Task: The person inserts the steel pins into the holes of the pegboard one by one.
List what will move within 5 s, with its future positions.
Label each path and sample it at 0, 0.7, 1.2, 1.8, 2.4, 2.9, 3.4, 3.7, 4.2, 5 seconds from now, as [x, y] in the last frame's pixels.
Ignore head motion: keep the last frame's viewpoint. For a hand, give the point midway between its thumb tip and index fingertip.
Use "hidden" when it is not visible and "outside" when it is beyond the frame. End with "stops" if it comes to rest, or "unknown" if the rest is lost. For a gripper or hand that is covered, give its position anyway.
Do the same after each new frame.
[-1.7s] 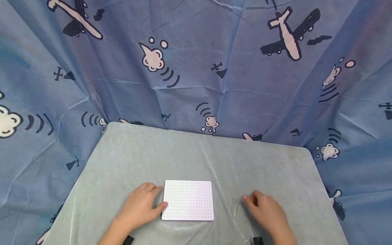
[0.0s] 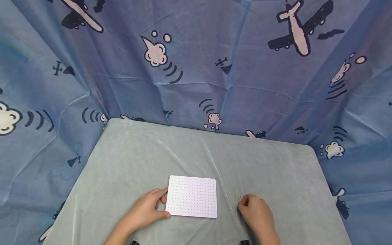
thin steel pin: hidden hidden [232, 189] [206, 191] [198, 194] [196, 195] stops
right hand: [248, 204] [254, 198] [241, 189] [217, 193] [207, 196] [206, 197] [206, 198] [206, 197] [214, 197] [249, 198]

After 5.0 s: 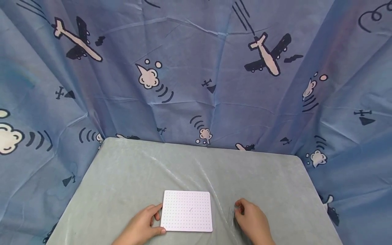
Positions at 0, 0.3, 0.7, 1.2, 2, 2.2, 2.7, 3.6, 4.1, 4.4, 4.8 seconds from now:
thin steel pin: hidden hidden hidden hidden hidden hidden hidden [229, 205] [208, 206] [200, 205] [194, 204]
right hand: [242, 207] [242, 213] [241, 216] [241, 216] [244, 218] [246, 217] [249, 215] [237, 207] [218, 205] [209, 204] [203, 202]

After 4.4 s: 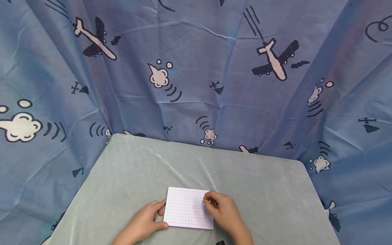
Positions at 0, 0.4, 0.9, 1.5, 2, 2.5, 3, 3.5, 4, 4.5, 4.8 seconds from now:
right hand: [212, 202] [206, 200] [205, 202] [205, 202] [210, 201] [223, 199] [237, 201] [247, 208] stops

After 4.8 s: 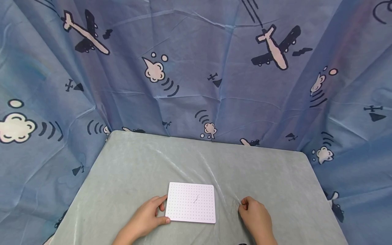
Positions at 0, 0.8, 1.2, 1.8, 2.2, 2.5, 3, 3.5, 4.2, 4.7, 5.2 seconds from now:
thin steel pin: hidden hidden [241, 197] [229, 193] [215, 195] [207, 197] [201, 200] stops
right hand: [249, 205] [251, 203] [248, 197] [236, 193] [224, 195] [216, 200] [210, 202] stops

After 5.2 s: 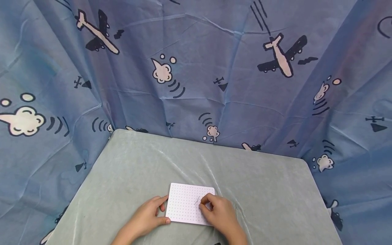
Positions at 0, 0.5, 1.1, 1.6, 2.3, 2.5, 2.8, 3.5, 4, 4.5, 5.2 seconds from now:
thin steel pin: hidden hidden hidden hidden hidden hidden hidden [236, 208] [238, 207] [237, 203] [216, 202]
right hand: [208, 204] [214, 203] [230, 205] [242, 209] [242, 212] [243, 212] [244, 212] [245, 212] [247, 207] [247, 203] [225, 203]

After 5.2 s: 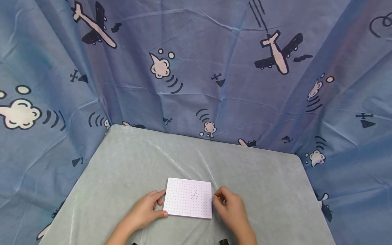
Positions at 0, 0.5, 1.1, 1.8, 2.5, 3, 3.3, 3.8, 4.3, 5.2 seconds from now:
thin steel pin: [213, 196] [202, 198] [198, 200] stops
right hand: [222, 197] [211, 199] [208, 201] [206, 201] [208, 200] [216, 199] [225, 199] [236, 200] stops

